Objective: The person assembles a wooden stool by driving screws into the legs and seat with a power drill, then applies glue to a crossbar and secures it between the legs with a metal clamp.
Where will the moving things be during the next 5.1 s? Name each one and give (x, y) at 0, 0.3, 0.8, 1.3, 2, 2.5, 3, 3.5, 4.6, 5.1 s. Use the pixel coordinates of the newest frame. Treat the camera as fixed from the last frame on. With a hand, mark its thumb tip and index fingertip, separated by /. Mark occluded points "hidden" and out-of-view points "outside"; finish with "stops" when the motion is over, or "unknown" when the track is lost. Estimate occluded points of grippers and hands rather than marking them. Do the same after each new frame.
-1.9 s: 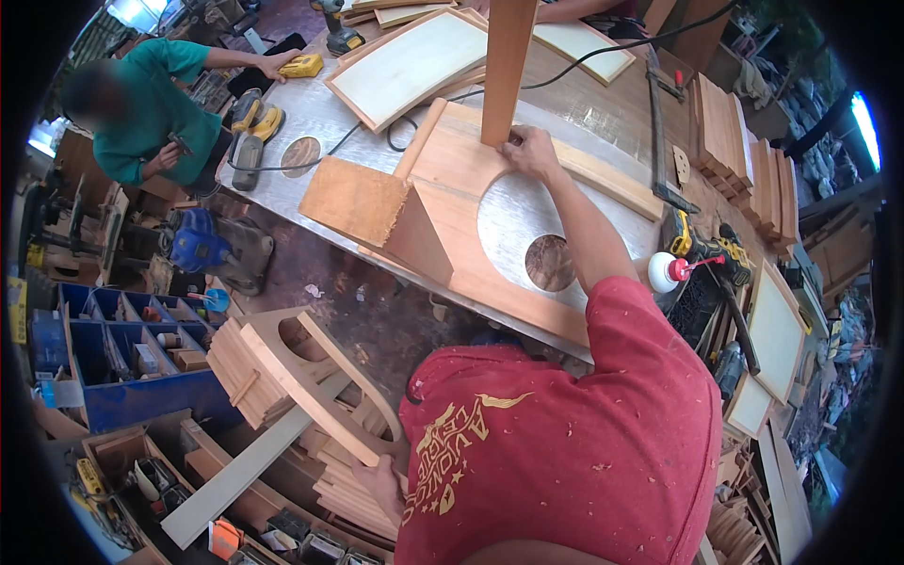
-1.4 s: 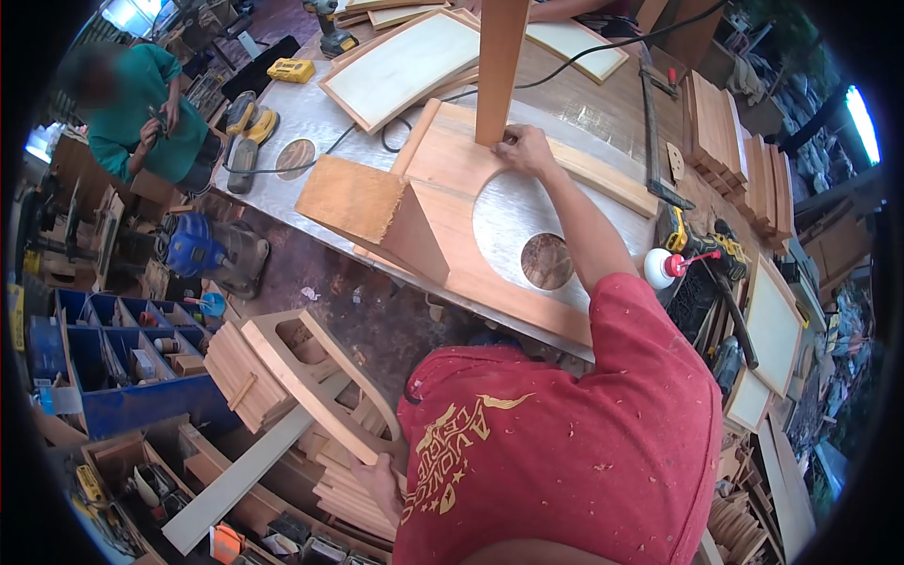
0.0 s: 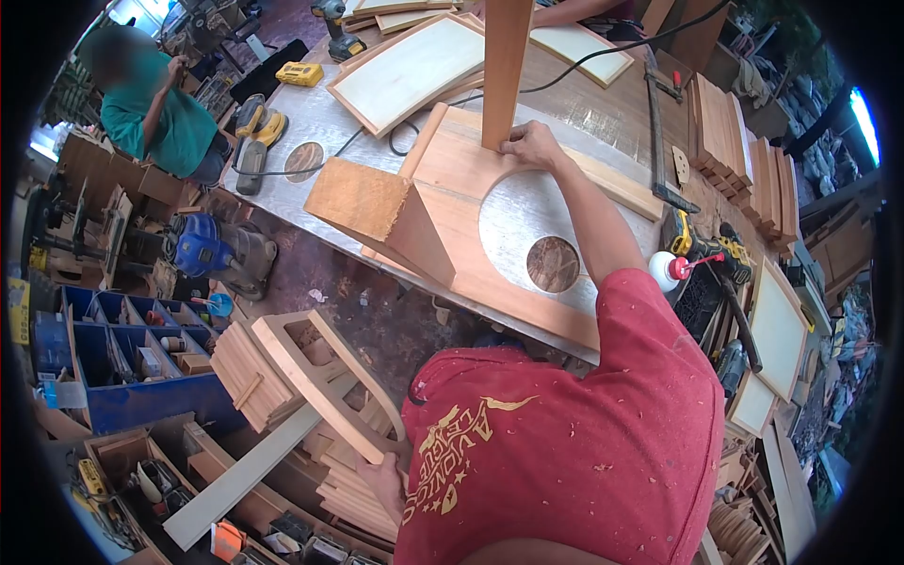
arched wooden side panel: (319, 390) (319, 390) (303, 399) (225, 413) (206, 501) (128, 469) (285, 84) outside outside hidden
thin wooden crossbar: (504, 66) (503, 67) (500, 48) stops
left hand: (393, 456)/(364, 434) (391, 457)/(364, 435) (380, 457)/(356, 439) (295, 460)/(273, 443) (224, 463)/(190, 428) (117, 368)/(135, 336) (195, 3)/outside outside outside (180, 182)/(208, 173)
right hand: (504, 149)/(505, 141) (503, 150)/(505, 141) (520, 149)/(537, 118) (559, 275)/(608, 247) outside/(134, 487) unknown

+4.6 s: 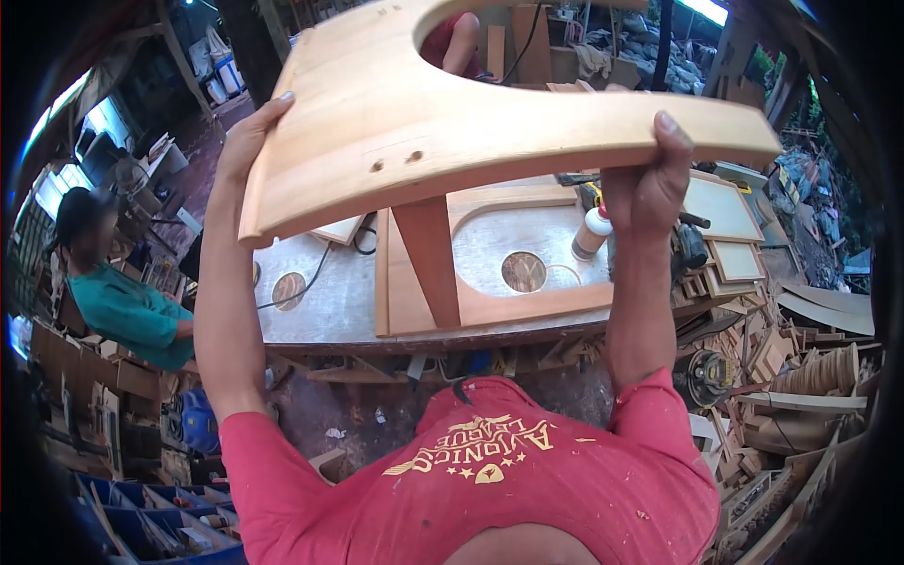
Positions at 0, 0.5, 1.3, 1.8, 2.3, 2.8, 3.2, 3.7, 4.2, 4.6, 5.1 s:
arched wooden side panel: (381, 92) (42, 206) (336, 453) (348, 469) (324, 456) stops
white glue bottle with red cap: (590, 234) (590, 234) (591, 232) (632, 115) (440, 71) (424, 77) (418, 79) (429, 80) (486, 71) (449, 82) (520, 86)
left hand: (290, 96)/(308, 102) (216, 288)/(241, 277) (309, 361)/(328, 347) (292, 364)/(312, 344) (278, 358)/(300, 337) (280, 358)/(300, 336) (280, 360)/(301, 338) (281, 361)/(301, 337) (282, 362)/(300, 337) stops
right hand: (667, 119)/(629, 89) (178, 387)/(164, 213) (608, 247)/(581, 232) (671, 109)/(649, 85) outside outside (437, 1)/outside (443, 13)/outside (490, 29)/outside (448, 49)/outside (539, 63)/outside

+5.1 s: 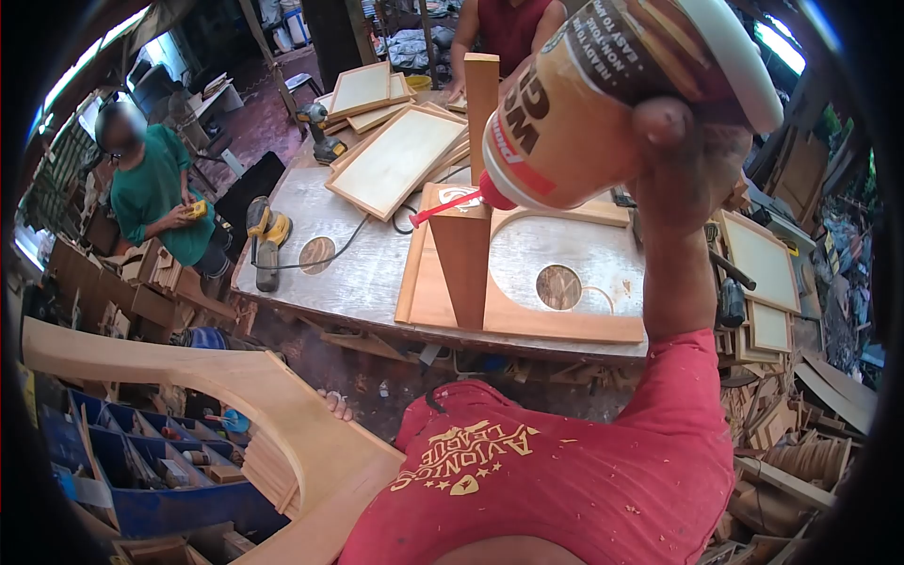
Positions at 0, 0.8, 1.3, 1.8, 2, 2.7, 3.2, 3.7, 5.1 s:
arched wooden side panel: (314, 445) (316, 442) (325, 452) (341, 457) (342, 459) (375, 325) (280, 157) (435, 89) (446, 117)
white glue bottle with red cap: (607, 110) (604, 106) (618, 228) (629, 243) (632, 242) (633, 259) stops
left hand: (290, 346)/(314, 322) (287, 359)/(310, 334) (289, 383)/(306, 359) (277, 405)/(292, 375) (276, 409)/(291, 377) (218, 365)/(243, 341) (213, 93)/(247, 94) (360, 47)/(371, 61) (369, 71)/(377, 85)
right hand: (647, 96)/(673, 7) (650, 100)/(643, 16) (643, 233)/(625, 216) (632, 256)/(626, 239) (635, 254)/(623, 236) (374, 486)/(346, 410) (734, 322)/(712, 216) (734, 204)/(696, 173) (703, 211)/(671, 184)

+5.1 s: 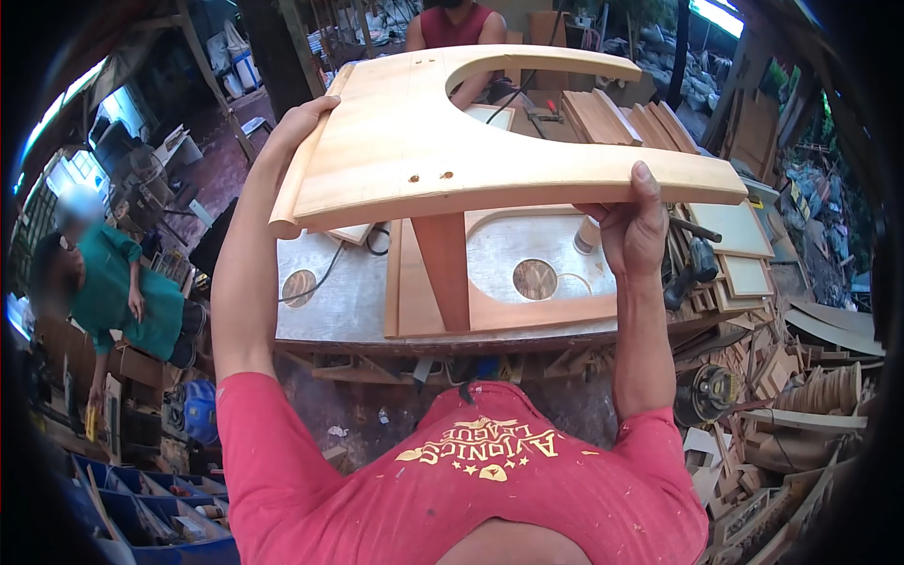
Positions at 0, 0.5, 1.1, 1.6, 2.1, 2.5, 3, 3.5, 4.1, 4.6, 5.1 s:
arched wooden side panel: (410, 130) (408, 132) (395, 153) (399, 152) (400, 146) (416, 140) (403, 139) (393, 149) (412, 149) (397, 157) (391, 158)
arched wooden panel with attached crossbar: (438, 275) (438, 275) (438, 275) (438, 275) (438, 275) (438, 275) (438, 275) (438, 275) (417, 274) (419, 274) (425, 274)
left hand: (334, 100)/(341, 113) (332, 100)/(338, 114) (341, 102)/(352, 120) (330, 102)/(337, 119) (333, 100)/(343, 115) (332, 107)/(350, 121) (328, 112)/(351, 122) (331, 233)/(329, 235) (383, 331)/(386, 337) (392, 329)/(380, 331) (390, 319)/(382, 325)
right hand: (644, 166)/(613, 153) (644, 204)/(608, 178) (601, 239)/(604, 212) (494, 341)/(500, 289) (479, 287)/(496, 213) (490, 274)/(491, 237) (494, 217)/(422, 151) (497, 201)/(416, 152) (512, 198)/(424, 146) (499, 194)/(418, 151) (513, 198)/(421, 148)

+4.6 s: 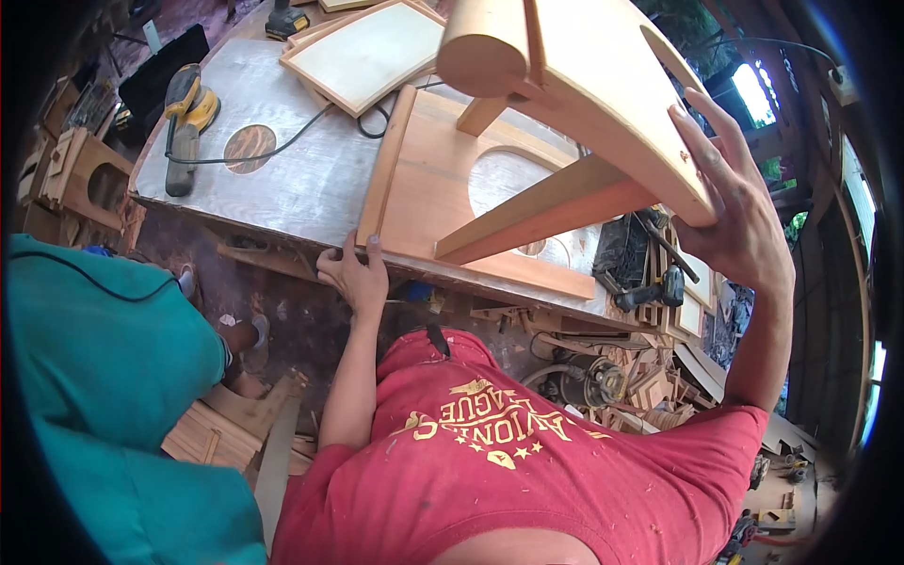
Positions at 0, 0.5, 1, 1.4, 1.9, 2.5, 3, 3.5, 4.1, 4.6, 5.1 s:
arched wooden side panel: (607, 78) (608, 77) (614, 94) (624, 89) (655, 83) (798, 180) (800, 249) (769, 217) (728, 183) (719, 183) (711, 191)
arched wooden panel with attached crossbar: (431, 184) (436, 186) (443, 200) (442, 197) (449, 186) (461, 172) (460, 115) (420, 46) outside (602, 17) (753, 156)
left hand: (376, 241)/(354, 236) (375, 226)/(357, 228) (383, 247)/(363, 248) (378, 244)/(377, 251) (391, 245)/(378, 237) (386, 200)/(382, 195) (333, 127)/(334, 124) outside outside outside (695, 278)/(710, 244)
right hand: (694, 209)/(672, 114) (700, 220)/(677, 114) (705, 226)/(684, 130) (679, 235)/(684, 135) (729, 213)/(722, 122) (790, 196)/(819, 121) (800, 262)/(836, 230) (735, 260)/(761, 245) (678, 257)/(711, 246) (668, 254)/(676, 242) (656, 259)/(668, 244)

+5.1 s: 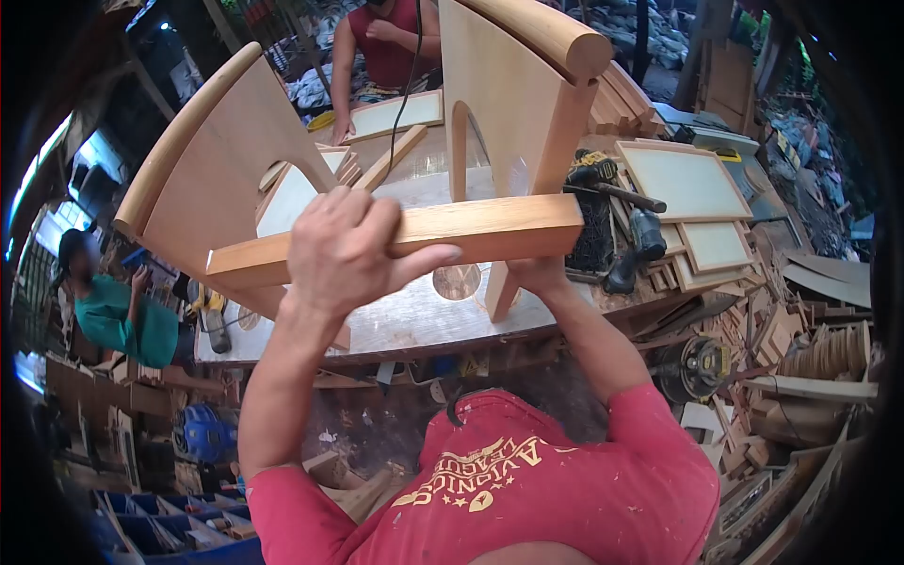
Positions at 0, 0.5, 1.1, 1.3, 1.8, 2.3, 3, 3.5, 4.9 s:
arched wooden side panel: (508, 113) (565, 130) (547, 130) (550, 131) (558, 130) (559, 125) (547, 137) (562, 131) (542, 121)
arched wooden panel with attached crossbar: (219, 184) (228, 192) (224, 186) (223, 184) (234, 184) (218, 205) (231, 204) (236, 175) (218, 192)
right hand: (499, 242)/(503, 215) (558, 212)/(560, 193) (546, 248)/(552, 205) (546, 248)/(550, 216) (550, 236)/(558, 203) (551, 235)/(566, 199) (540, 246)/(554, 220) (552, 230)/(564, 203) (525, 213)/(542, 187)

